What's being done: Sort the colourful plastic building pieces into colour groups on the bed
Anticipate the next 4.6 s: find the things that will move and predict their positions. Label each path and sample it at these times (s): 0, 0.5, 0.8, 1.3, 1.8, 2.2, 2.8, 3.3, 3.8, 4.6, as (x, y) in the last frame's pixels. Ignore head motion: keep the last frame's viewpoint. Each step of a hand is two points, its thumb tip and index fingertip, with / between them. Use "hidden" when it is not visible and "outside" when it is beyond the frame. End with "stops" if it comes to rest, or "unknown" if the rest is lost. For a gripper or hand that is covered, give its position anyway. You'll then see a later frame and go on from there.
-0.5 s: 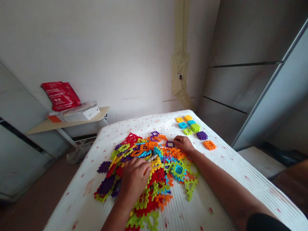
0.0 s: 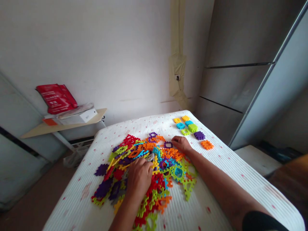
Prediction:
yellow open frame piece: (154, 160) (135, 154) (144, 159) (148, 165) (163, 124) (165, 123) stops
yellow open frame piece: hidden (154, 168) (154, 168) (154, 168) (154, 168) (154, 168) (154, 168) (152, 168) (146, 158) (140, 163)
left hand: (149, 166)/(153, 166) (131, 160)/(133, 158) (137, 165)/(140, 161) (140, 167)/(146, 164) (123, 164)/(127, 157) (122, 165)/(126, 159) (130, 165)/(135, 161) (150, 173)/(154, 174) (139, 166)/(141, 162) (136, 165)/(138, 159)
right hand: (173, 142)/(171, 143) (173, 142)/(172, 143) (169, 139)/(168, 140) (153, 172)/(151, 165) (162, 129)/(165, 125) (167, 123)/(169, 122) (162, 126)/(164, 124) (164, 148)/(163, 148) (158, 156)/(154, 152) (147, 171)/(144, 162)

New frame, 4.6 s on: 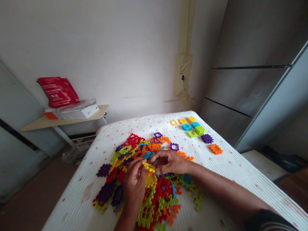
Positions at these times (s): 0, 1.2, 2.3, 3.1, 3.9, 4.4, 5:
yellow open frame piece: (149, 167) (171, 122) stops
solid yellow square piece: (151, 180) (152, 178) (151, 167) (152, 162) (191, 117) stops
left hand: (143, 168)/(145, 161) (148, 168)/(152, 166) (145, 169)/(142, 159) (151, 168)/(145, 162) (149, 169)/(148, 168) (148, 169)/(149, 168) (144, 170)/(150, 169)
right hand: (157, 176)/(152, 165) (171, 123)/(174, 122) (170, 160)/(168, 158) (153, 174)/(153, 159) (190, 119)/(195, 117) (189, 120)/(194, 118) (179, 148)/(177, 146)

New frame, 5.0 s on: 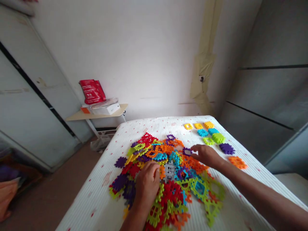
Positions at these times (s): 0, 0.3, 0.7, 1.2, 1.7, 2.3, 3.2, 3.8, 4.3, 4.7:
lime green open frame piece: (140, 147) (140, 147) (140, 147) (147, 147) (158, 156) (166, 181) stops
left hand: (156, 170)/(161, 169) (146, 163)/(152, 160) (129, 151)/(131, 149) (145, 149)/(145, 146) (151, 160)/(157, 152) (147, 180)/(156, 170) (123, 172)/(128, 167) (117, 174)/(124, 168) (122, 174)/(128, 170) (123, 175)/(129, 171)
right hand: (193, 154)/(190, 151) (198, 157)/(195, 157) (198, 156)/(196, 157) (197, 155)/(196, 157) (198, 155)/(196, 157) (198, 156)/(196, 158) (199, 154)/(198, 154) (201, 153)/(200, 152) stops

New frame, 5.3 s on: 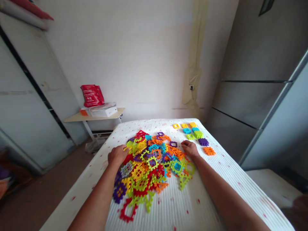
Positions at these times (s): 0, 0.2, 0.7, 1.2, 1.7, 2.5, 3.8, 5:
yellow four-pane window piece: hidden hidden (128, 146) (144, 148) (150, 152) (151, 148) (184, 125) (180, 122)
right hand: (183, 146)/(181, 145) (183, 146)/(181, 145) (183, 146)/(181, 146) (181, 144)/(181, 144) (152, 160)/(151, 150) (151, 156)/(153, 149) (184, 127)/(186, 125) (168, 129)/(168, 129)

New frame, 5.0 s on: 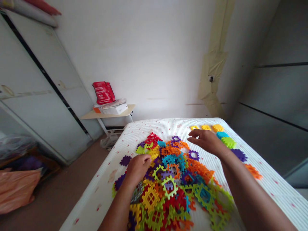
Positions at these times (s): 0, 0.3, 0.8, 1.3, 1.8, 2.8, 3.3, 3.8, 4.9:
yellow four-pane window piece: (152, 155) (155, 150) (161, 154) (165, 157) (165, 157) (204, 123) (205, 125) (206, 127) (206, 127)
left hand: (150, 159)/(152, 160) (151, 148)/(151, 147) (158, 156)/(159, 154) (156, 160)/(160, 153) (158, 158)/(157, 155) (164, 164)/(166, 163) (164, 164)/(166, 164) (158, 158)/(161, 158) (154, 159)/(157, 156)
right hand: (189, 138)/(189, 137) (180, 145)/(180, 146) (168, 156)/(167, 155) (171, 159)/(167, 149) (170, 156)/(167, 151) (203, 127)/(206, 125) unknown

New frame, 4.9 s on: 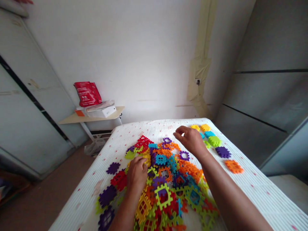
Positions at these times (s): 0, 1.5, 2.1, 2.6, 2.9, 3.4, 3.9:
yellow four-pane window piece: (145, 158) (148, 157) (153, 158) (155, 159) (153, 157) (149, 156) (151, 152)
left hand: (145, 163)/(148, 160) (148, 162)/(146, 148) (150, 161)/(145, 148) (150, 162)/(150, 156) (149, 161)/(146, 157) (146, 159)/(142, 157) (144, 158)/(143, 156)
right hand: (176, 133)/(176, 135) (166, 146)/(165, 147) (158, 157)/(152, 153) (158, 155)/(153, 152) (158, 153)/(153, 149) (149, 164)/(153, 154) (152, 158)/(153, 149)

